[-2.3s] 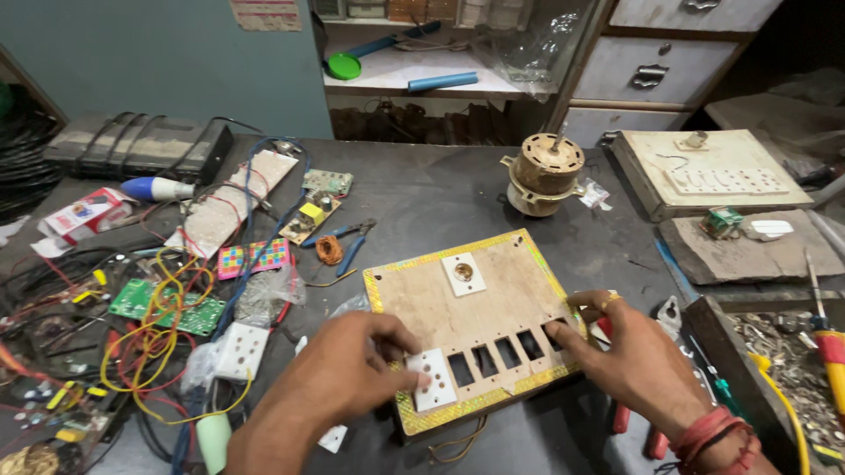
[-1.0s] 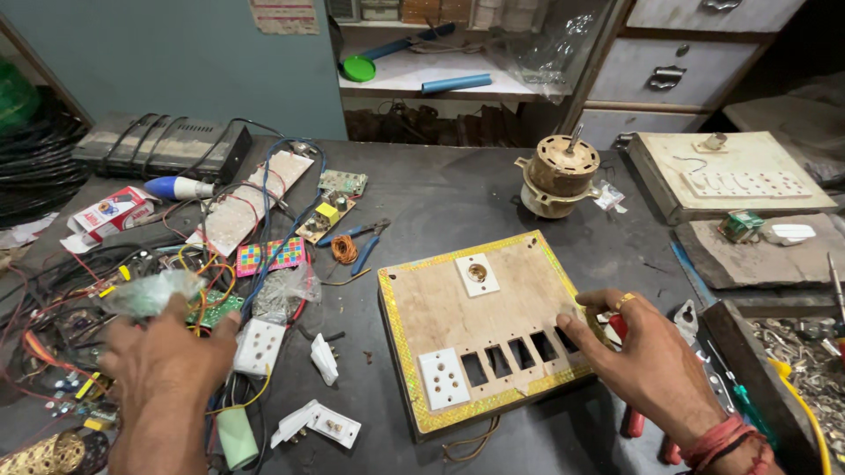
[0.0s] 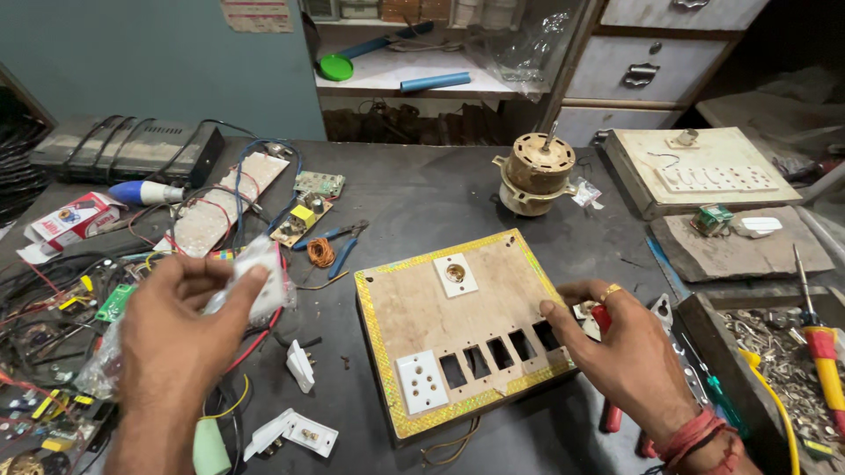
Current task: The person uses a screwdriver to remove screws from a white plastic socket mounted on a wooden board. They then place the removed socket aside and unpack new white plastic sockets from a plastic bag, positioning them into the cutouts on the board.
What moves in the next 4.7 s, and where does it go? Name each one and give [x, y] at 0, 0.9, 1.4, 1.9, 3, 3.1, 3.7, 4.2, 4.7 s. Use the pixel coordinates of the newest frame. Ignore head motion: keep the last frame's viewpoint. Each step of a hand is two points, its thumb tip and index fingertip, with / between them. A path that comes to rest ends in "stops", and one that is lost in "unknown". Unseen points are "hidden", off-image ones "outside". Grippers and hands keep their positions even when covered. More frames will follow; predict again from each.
white five-pin socket: [257, 280] [474, 332] [454, 323] [448, 319] [467, 311] [471, 313] [488, 329] [519, 318] [545, 310]
clear plastic socket wrapper: [244, 288] [494, 346] [501, 315] [483, 320] [518, 316] [520, 318] [516, 327] [507, 330] [360, 263]
red-handled screwdriver: [601, 318] [565, 348] [575, 359] [592, 336] [555, 379] [545, 381] [535, 386] [533, 386] [596, 330]
left hand: [269, 271]/[235, 262] [485, 334]/[476, 307] [454, 300]/[458, 304] [449, 290]/[457, 298] [455, 279]/[445, 297] [464, 281]/[447, 296] [496, 273]/[492, 290] [517, 264]/[514, 275] [290, 228]/[283, 241]
right hand: [544, 309]/[567, 300] [511, 336]/[506, 330] [553, 313]/[515, 310] [539, 315]/[539, 298] [549, 321]/[495, 325] [545, 322]/[483, 327] [556, 313]/[484, 335] [558, 307]/[497, 349] [548, 306]/[537, 304]

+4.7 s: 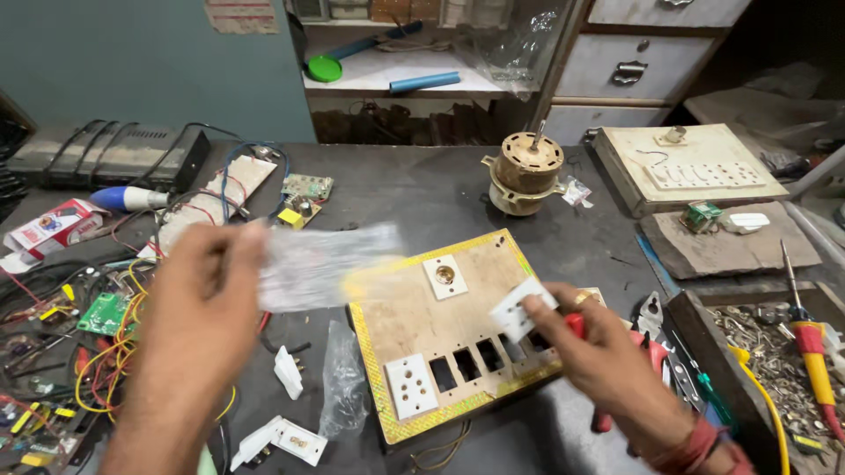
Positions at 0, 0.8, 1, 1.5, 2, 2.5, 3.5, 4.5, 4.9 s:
wooden switchboard with yellow border: [457, 330] [457, 330] [457, 330] [457, 330] [457, 330] [457, 330] [434, 332] stops
white five-pin socket: [523, 309] [545, 325] [543, 323] [539, 328] [539, 330] [537, 332] [512, 356] [551, 292] [574, 269]
crumpled clear plastic bag: [343, 380] [343, 380] [343, 380] [337, 410] [244, 301] [265, 223] stops
clear plastic socket wrapper: [330, 267] [279, 409] [279, 409] [298, 429] [243, 328] [330, 469] stops
red-handled screwdriver: [574, 327] [597, 320] [583, 328] [573, 335] [575, 334] [599, 339] [575, 356] [609, 313] [632, 294]
left hand: [256, 232]/[251, 245] [283, 334]/[267, 330] [323, 390]/[291, 341] [335, 431]/[321, 367] [242, 308]/[199, 275] [391, 332]/[347, 287] [378, 406]/[345, 301] [385, 404]/[347, 300] [510, 386]/[503, 364]
right hand: [526, 305]/[516, 303] [541, 320]/[541, 290] [528, 348]/[530, 288] [524, 347]/[532, 293] [530, 349]/[541, 305] [546, 359]/[536, 306] [523, 381]/[510, 318] [575, 308]/[559, 298] [584, 269]/[567, 285]

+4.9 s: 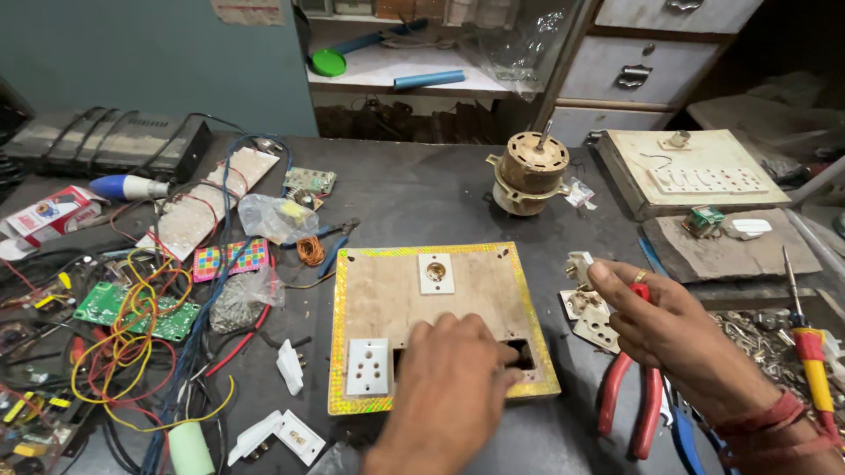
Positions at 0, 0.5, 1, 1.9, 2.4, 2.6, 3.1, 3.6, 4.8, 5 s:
white five-pin socket: [580, 268] [580, 270] [538, 321] [524, 344] [517, 351] [519, 350] [520, 357] [520, 354] [520, 343] [520, 343]
red-handled screwdriver: [638, 294] [636, 298] [598, 331] [578, 347] [572, 353] [572, 351] [573, 347] [584, 348] stops
left hand: [513, 383]/[506, 361] [540, 461]/[504, 324] [495, 395]/[468, 308] [496, 418]/[464, 313] [497, 418]/[466, 312] [498, 416]/[466, 314] [505, 356]/[497, 329] [516, 364]/[505, 339] [357, 343]/[322, 339] [372, 374]/[336, 338]
right hand: [590, 268]/[572, 285] [588, 269]/[574, 279] [543, 344]/[529, 297] [533, 370]/[523, 326] [517, 384]/[503, 321] [524, 384]/[514, 327] [522, 345]/[499, 321] [529, 360]/[526, 330] [532, 386]/[514, 308] [536, 379]/[521, 307]

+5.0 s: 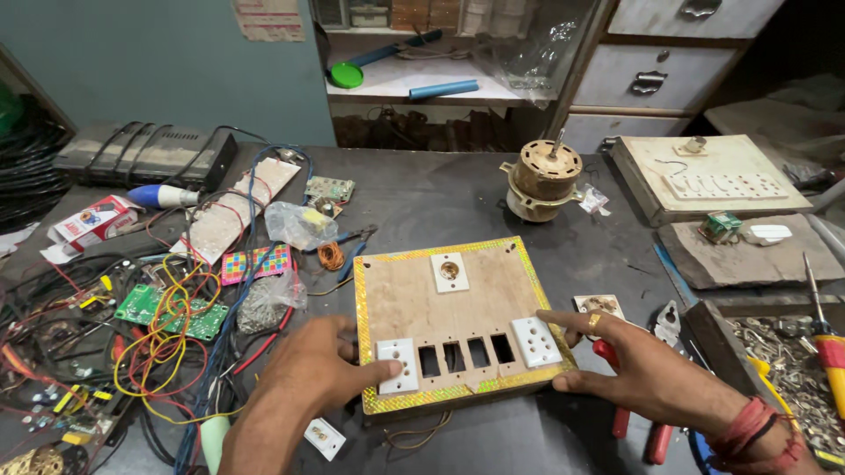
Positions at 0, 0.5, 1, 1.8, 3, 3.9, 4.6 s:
red-handled screwdriver: [606, 352] [606, 353] [604, 353] [577, 357] [562, 364] [558, 369] [547, 374]
narrow white switch module: [323, 437] [323, 437] [319, 438] [491, 335] [504, 361] [498, 336] [500, 341]
left hand: [392, 376]/[357, 342] [394, 403]/[375, 345] [306, 474]/[319, 415] [489, 332]/[495, 321] [502, 344]/[502, 364] [480, 312]/[476, 315] [448, 314]/[433, 301]
right hand: [553, 382]/[537, 312] [556, 385]/[539, 317] [552, 386]/[535, 315] [512, 380]/[508, 319] [503, 384]/[505, 342] [503, 365]/[508, 327] [518, 370]/[493, 308]

